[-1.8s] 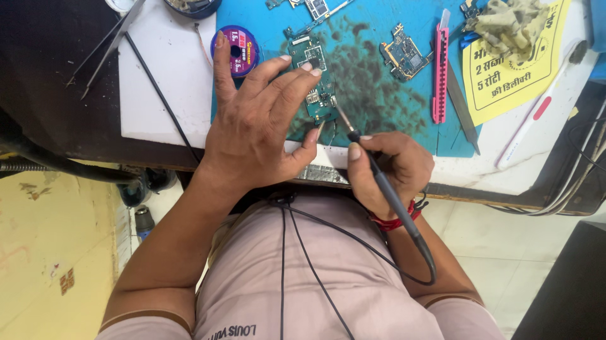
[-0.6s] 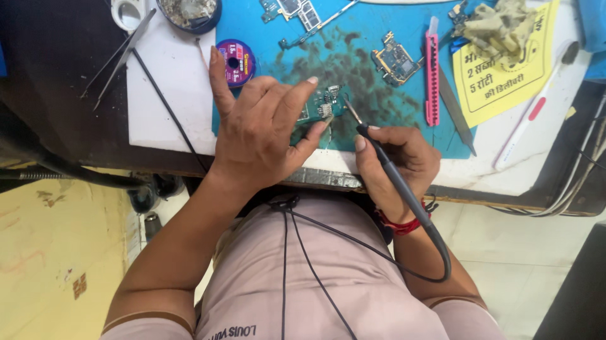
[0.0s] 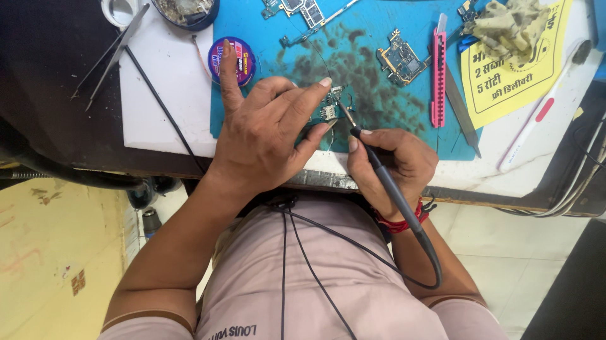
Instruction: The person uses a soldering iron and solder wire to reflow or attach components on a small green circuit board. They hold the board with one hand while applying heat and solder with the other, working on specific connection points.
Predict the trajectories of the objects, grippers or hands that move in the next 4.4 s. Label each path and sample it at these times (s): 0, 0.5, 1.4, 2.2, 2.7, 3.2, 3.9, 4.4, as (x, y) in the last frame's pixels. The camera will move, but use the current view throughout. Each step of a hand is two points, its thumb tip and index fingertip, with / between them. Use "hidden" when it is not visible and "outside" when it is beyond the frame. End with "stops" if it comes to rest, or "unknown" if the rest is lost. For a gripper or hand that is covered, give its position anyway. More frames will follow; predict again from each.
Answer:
small green circuit board: (312, 108) (313, 108) (313, 110) (313, 110) (315, 110) (315, 110) (316, 94) (326, 80)
left hand: (322, 126)/(321, 83) (323, 126)/(322, 83) (323, 127)/(322, 85) (324, 128)/(321, 85) (315, 103)/(310, 52) (258, 7)/outside (321, 122)/(330, 72) (327, 103)/(336, 54)
right hand: (354, 141)/(367, 137) (354, 141)/(367, 137) (354, 145)/(366, 142) (356, 143)/(367, 142) (360, 143)/(373, 143) (361, 146)/(374, 145) (354, 142)/(369, 141) (363, 129)/(377, 128)

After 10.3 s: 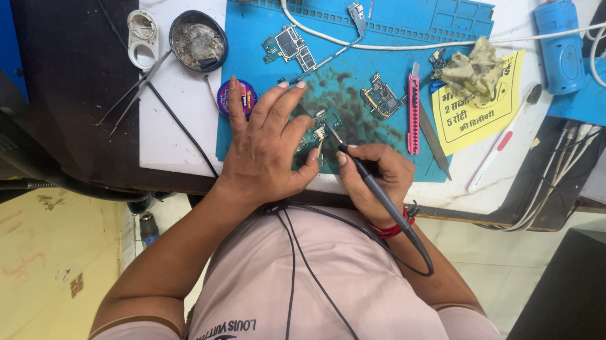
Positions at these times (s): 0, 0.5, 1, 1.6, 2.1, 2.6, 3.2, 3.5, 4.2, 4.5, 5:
left hand: (316, 151)/(305, 125) (316, 151)/(305, 125) (316, 151)/(305, 125) (316, 152)/(305, 126) (315, 152)/(304, 127) (315, 153)/(304, 126) (312, 157)/(315, 118) (304, 156)/(317, 117) (305, 154)/(310, 115) stops

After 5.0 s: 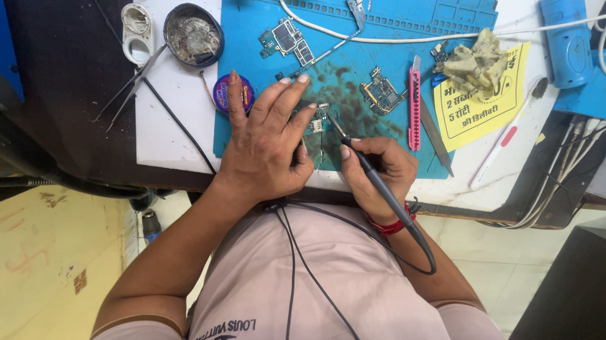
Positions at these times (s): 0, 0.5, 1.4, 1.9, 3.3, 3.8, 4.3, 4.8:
left hand: (304, 149)/(310, 109) (304, 149)/(310, 110) (304, 149)/(308, 110) (303, 150)/(309, 110) (310, 142)/(314, 102) (317, 149)/(311, 106) (314, 148)/(308, 126) (314, 149)/(308, 127)

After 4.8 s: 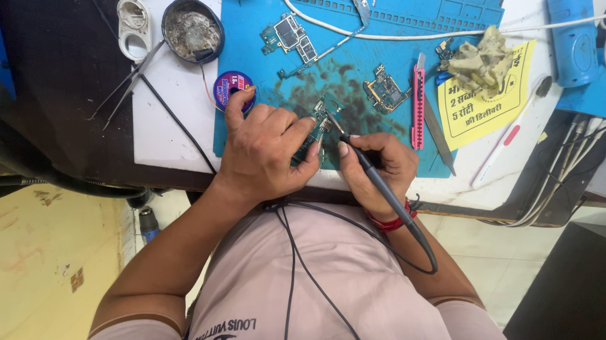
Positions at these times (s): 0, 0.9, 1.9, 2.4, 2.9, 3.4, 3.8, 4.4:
left hand: (316, 145)/(310, 123) (316, 145)/(310, 123) (316, 145)/(310, 123) (316, 145)/(310, 123) (316, 145)/(310, 122) (315, 145)/(309, 123) (315, 145)/(309, 122) (321, 149)/(310, 111)

